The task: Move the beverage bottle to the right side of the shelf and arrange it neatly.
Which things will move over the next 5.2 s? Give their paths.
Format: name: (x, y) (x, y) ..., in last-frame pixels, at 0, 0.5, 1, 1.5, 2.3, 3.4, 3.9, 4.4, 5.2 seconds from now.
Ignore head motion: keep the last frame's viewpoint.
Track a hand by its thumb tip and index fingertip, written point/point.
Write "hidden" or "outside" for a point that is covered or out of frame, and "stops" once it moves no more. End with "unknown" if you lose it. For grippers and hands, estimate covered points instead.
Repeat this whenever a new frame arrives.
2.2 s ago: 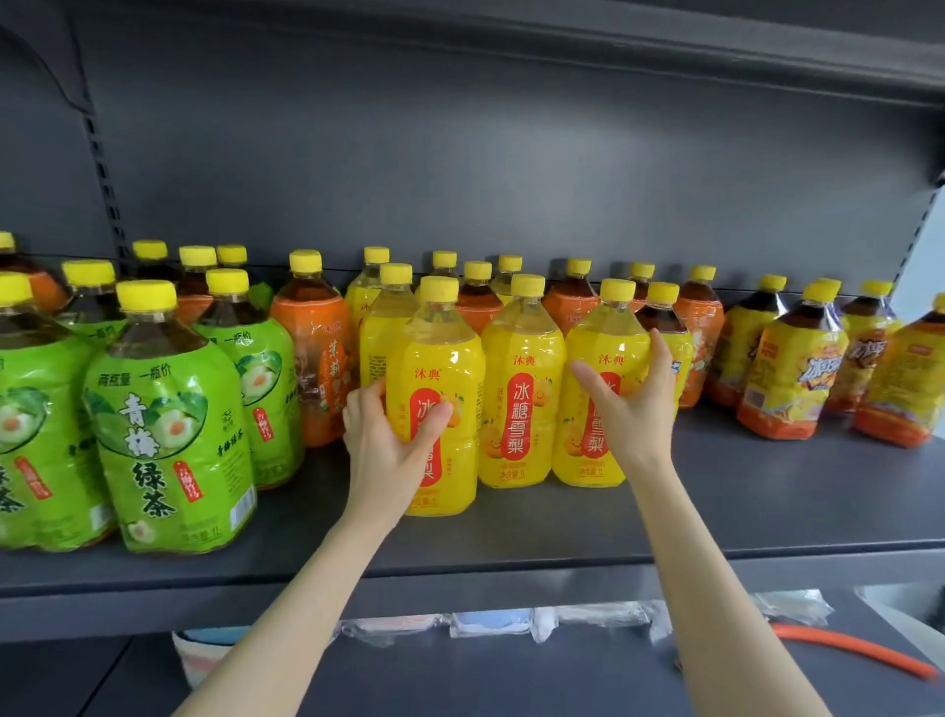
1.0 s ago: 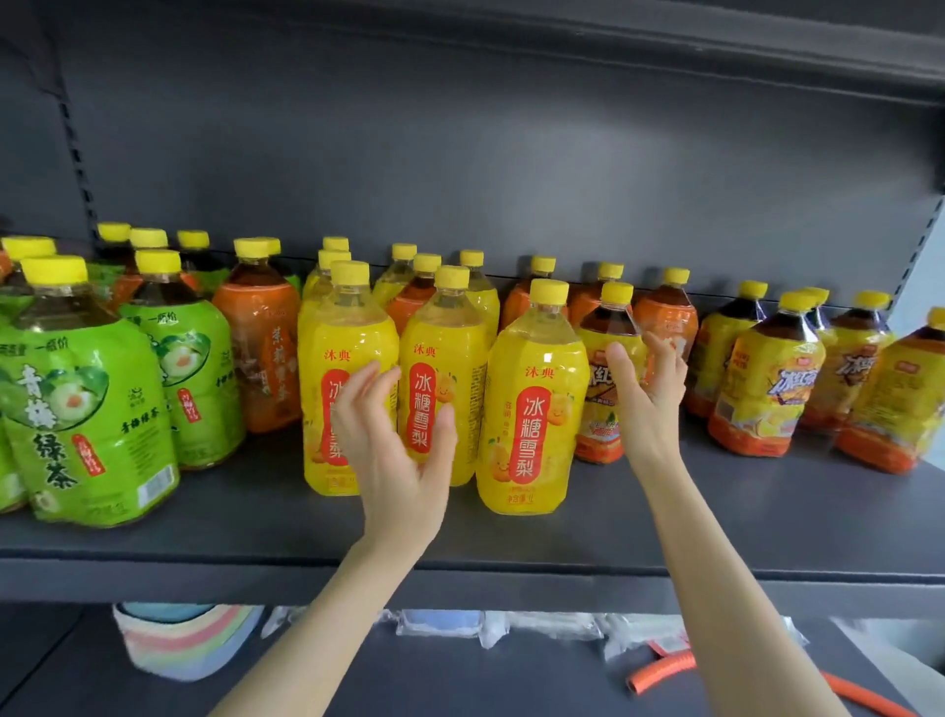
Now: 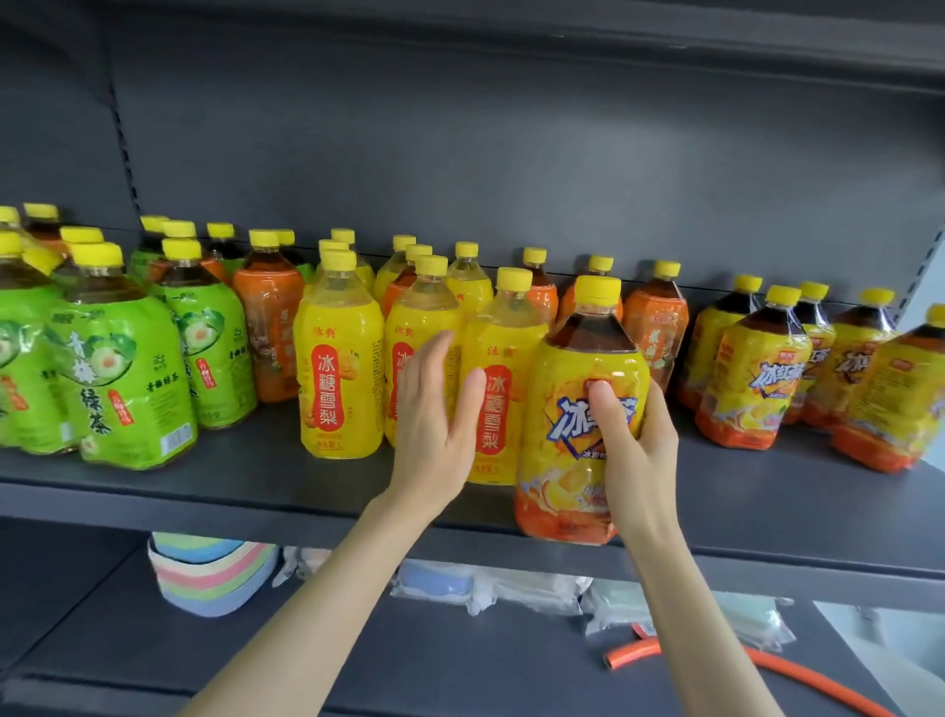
yellow-label iced tea bottle: (582, 421) (42, 493) outside outside outside outside outside (943, 470) (855, 422)
yellow-label iced tea bottle: hidden outside outside outside outside (479, 575) (790, 465) (803, 422) (766, 397)
left hand: (478, 367)/(454, 321) outside outside outside outside (277, 560)/(407, 426) (820, 419)/(787, 383) (916, 409)/(828, 358) (862, 430)/(805, 378)
right hand: (598, 384)/(600, 359) outside/(25, 417) outside outside outside outside outside outside outside

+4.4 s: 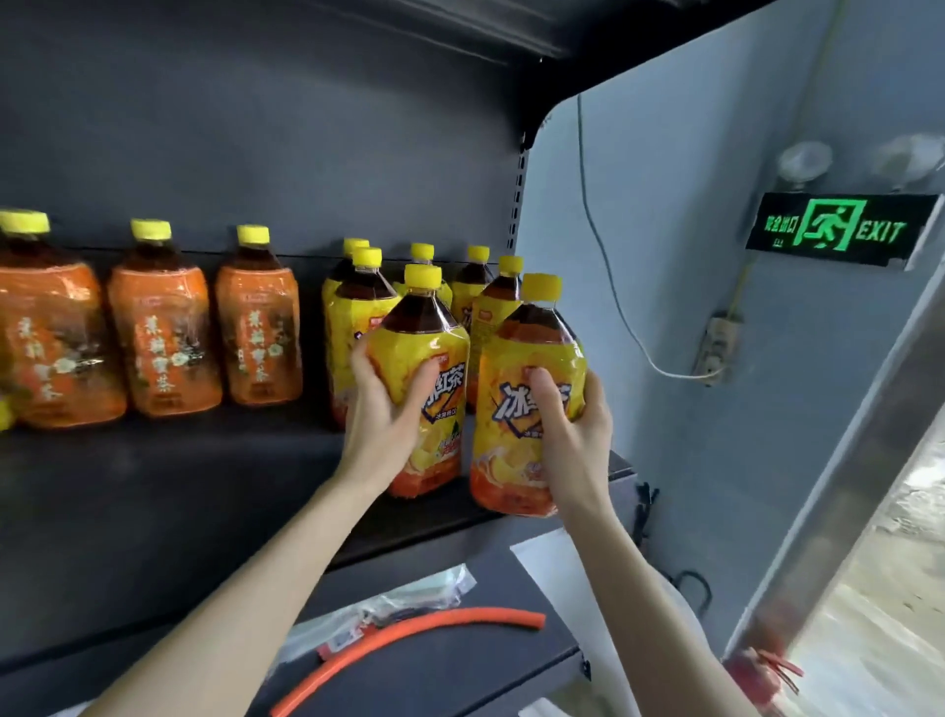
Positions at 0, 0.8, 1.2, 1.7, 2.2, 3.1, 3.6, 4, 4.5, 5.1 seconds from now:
yellow-label iced tea bottle: (527, 404) (502, 372) stops
yellow-label iced tea bottle: (418, 387) (402, 365) (430, 353) stops
left hand: (436, 364)/(384, 321) (433, 390)/(386, 344) (385, 417)/(383, 406) unknown
right hand: (530, 372)/(542, 366) (509, 373)/(547, 338) (488, 408)/(472, 405) outside unknown

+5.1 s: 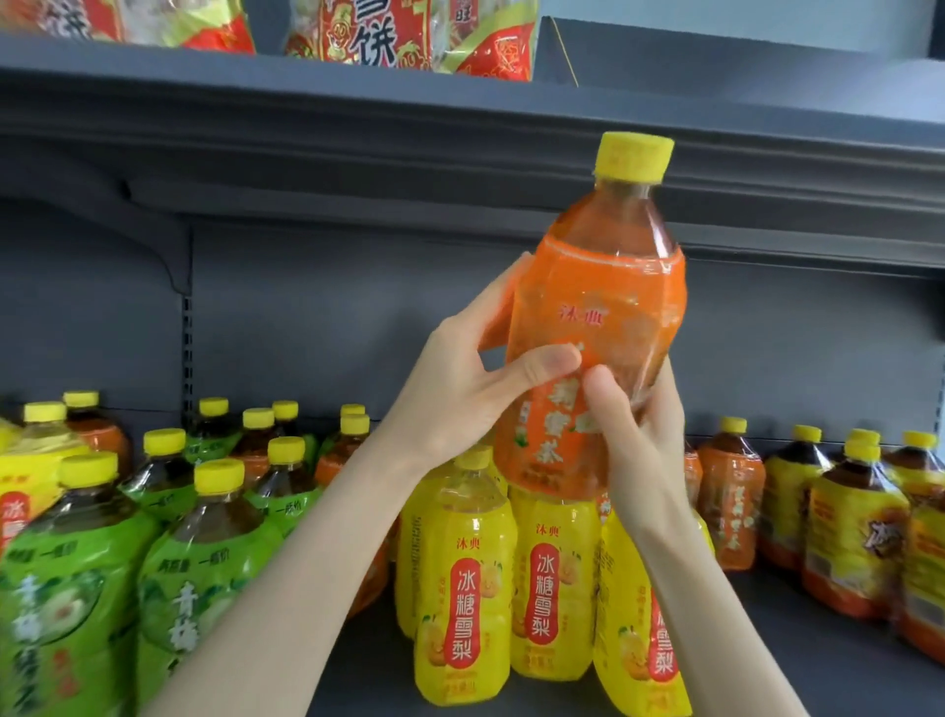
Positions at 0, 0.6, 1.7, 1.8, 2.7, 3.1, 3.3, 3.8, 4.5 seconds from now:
orange jasmine tea bottle: (591, 333) (564, 585) (523, 599) (521, 593) outside outside outside (926, 583) (889, 562)
orange jasmine tea bottle: (354, 510) (356, 512) (363, 447) (359, 424) (498, 699) outside outside (769, 569) (766, 543)
left hand: (580, 345)/(552, 264) (382, 470)/(344, 437) (369, 364)/(349, 354) (364, 346)/(341, 331) (538, 449)/(517, 404) outside/(942, 551) outside/(935, 519) (775, 450)/(728, 432) (758, 525)/(716, 478)
right hand: (592, 374)/(589, 337) (580, 583)/(552, 537) (542, 609)/(530, 558) (541, 604)/(529, 551) outside/(669, 660) outside outside (862, 585)/(869, 556) (838, 585)/(842, 549)

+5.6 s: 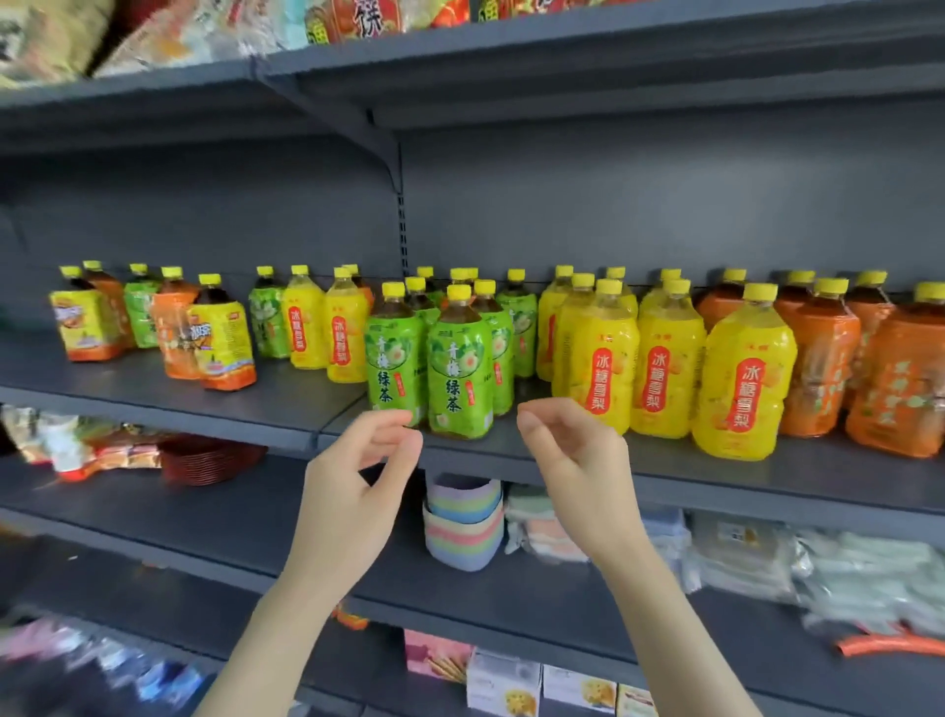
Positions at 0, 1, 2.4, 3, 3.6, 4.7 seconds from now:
orange jasmine tea bottle: (458, 306) (458, 306) (449, 330) (416, 318) (369, 352) (221, 341)
green plum tea bottle: (394, 359) (391, 355) (371, 345) (378, 345) stops
left hand: (417, 435)/(424, 417) (397, 341)/(386, 315) (374, 331)/(360, 306) (369, 321)/(364, 306) (357, 317)/(365, 306) (195, 328)/(222, 317)
right hand: (524, 414)/(513, 414) (424, 343)/(497, 322) (441, 273)/(473, 271) (412, 252)/(439, 252) (382, 278)/(398, 272) (219, 322)/(245, 317)

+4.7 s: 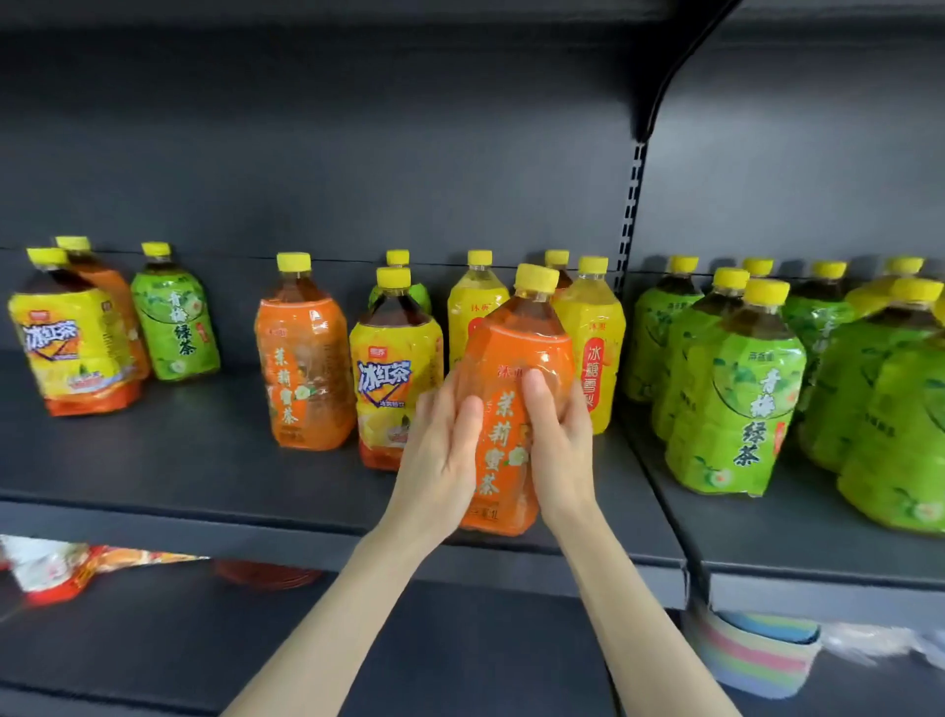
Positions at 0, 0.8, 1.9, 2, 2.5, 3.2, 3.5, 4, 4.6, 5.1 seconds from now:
orange jasmine tea bottle: (512, 411) (475, 397) outside outside hidden outside outside outside outside outside
orange jasmine tea bottle: (306, 358) (315, 365) outside outside outside outside outside outside outside outside
left hand: (473, 390)/(481, 358) (328, 355)/(287, 353) outside unknown
right hand: (523, 377)/(527, 358) (472, 372)/(494, 360) unknown

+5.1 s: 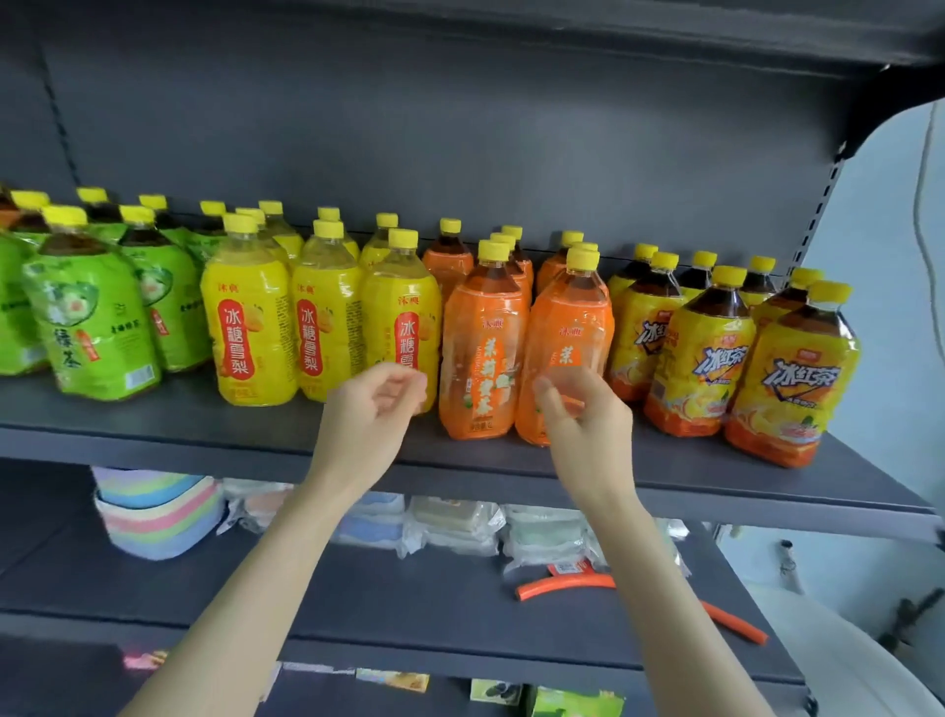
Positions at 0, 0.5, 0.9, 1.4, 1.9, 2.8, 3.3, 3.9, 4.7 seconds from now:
yellow pear drink bottle: outside outside outside outside outside outside outside outside (66, 393)
yellow pear drink bottle: outside outside outside outside outside outside outside outside (53, 443)
left hand: (423, 376)/(429, 378) outside outside outside outside outside outside outside outside
right hand: (541, 377)/(532, 373) (42, 372)/(14, 382) outside outside outside outside outside outside outside

